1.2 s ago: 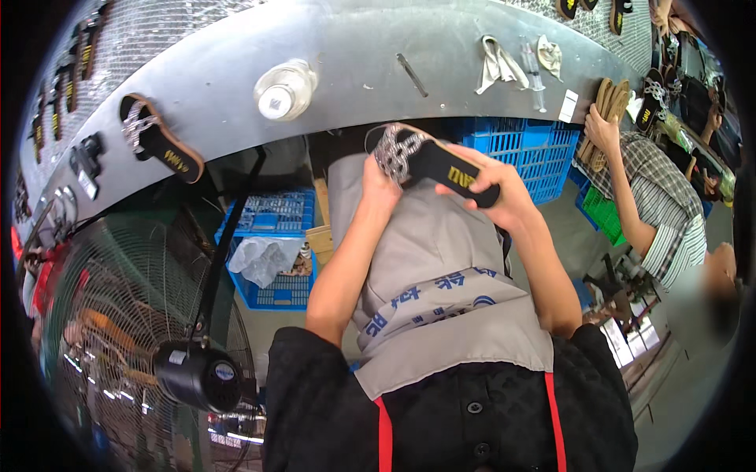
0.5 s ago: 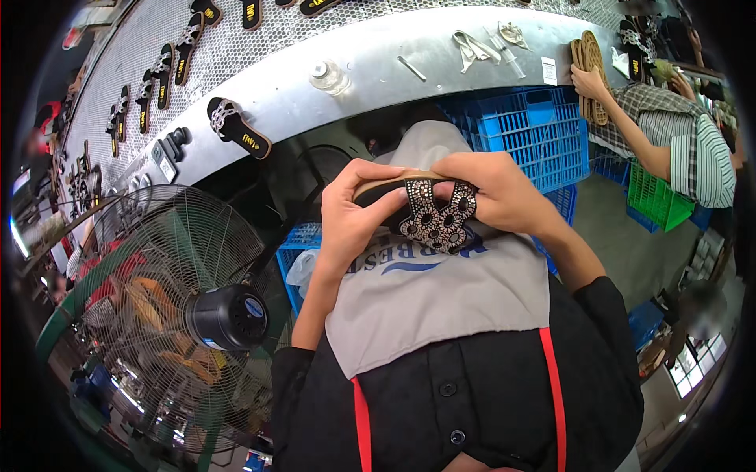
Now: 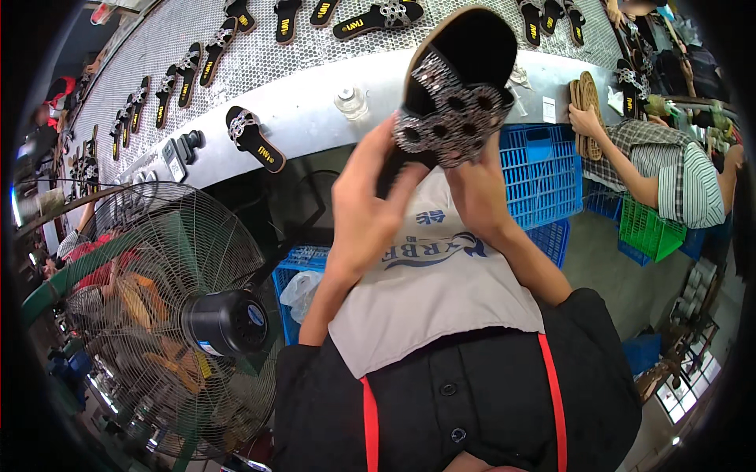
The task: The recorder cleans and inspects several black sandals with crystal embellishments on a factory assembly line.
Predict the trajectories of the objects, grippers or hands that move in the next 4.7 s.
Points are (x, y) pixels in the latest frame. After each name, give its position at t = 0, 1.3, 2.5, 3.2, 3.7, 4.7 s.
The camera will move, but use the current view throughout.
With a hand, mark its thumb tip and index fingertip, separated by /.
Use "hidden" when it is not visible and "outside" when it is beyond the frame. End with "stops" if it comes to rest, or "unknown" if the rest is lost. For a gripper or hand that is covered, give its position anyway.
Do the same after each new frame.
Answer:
black sandal with crystal strap: (449, 104) outside outside stops
black sandal with crystal strap: (530, 20) (530, 20) (537, 12) (507, 0) outside (465, 30)
left hand: (410, 179)/(392, 120) (504, 107)/(494, 100) (400, 41)/(403, 35) (509, 14)/outside (459, 11)/outside (438, 42)/outside
right hand: (445, 155)/(462, 101) (529, 115)/(509, 97) (524, 14)/(530, 8) (510, 13)/(513, 4) (552, 5)/outside (536, 110)/(501, 63)

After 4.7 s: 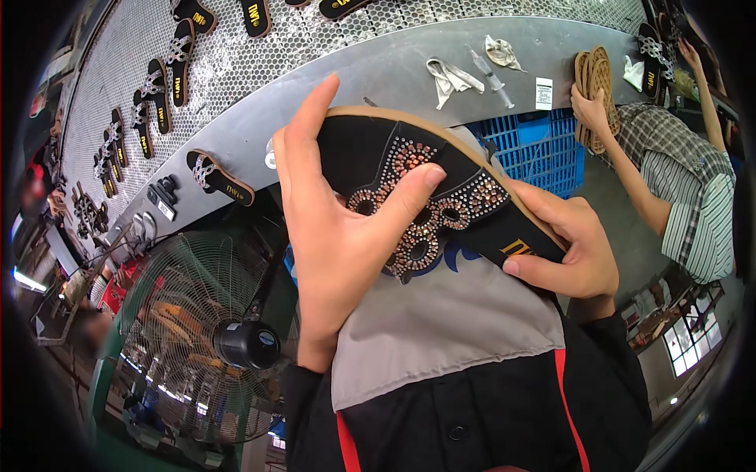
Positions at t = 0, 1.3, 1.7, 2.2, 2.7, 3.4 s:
black sandal with crystal strap: (439, 195) (377, 27) outside hidden hidden hidden
black sandal with crystal strap: outside outside outside outside outside (374, 142)
left hand: (409, 170)/(334, 85) outside outside (151, 5)/(165, 7) (232, 84)/(253, 78) (314, 74)/(368, 38)
right hand: (510, 259)/(492, 178) (485, 46)/(400, 64) (462, 34)/(409, 55) outside outside (454, 42)/(448, 3)

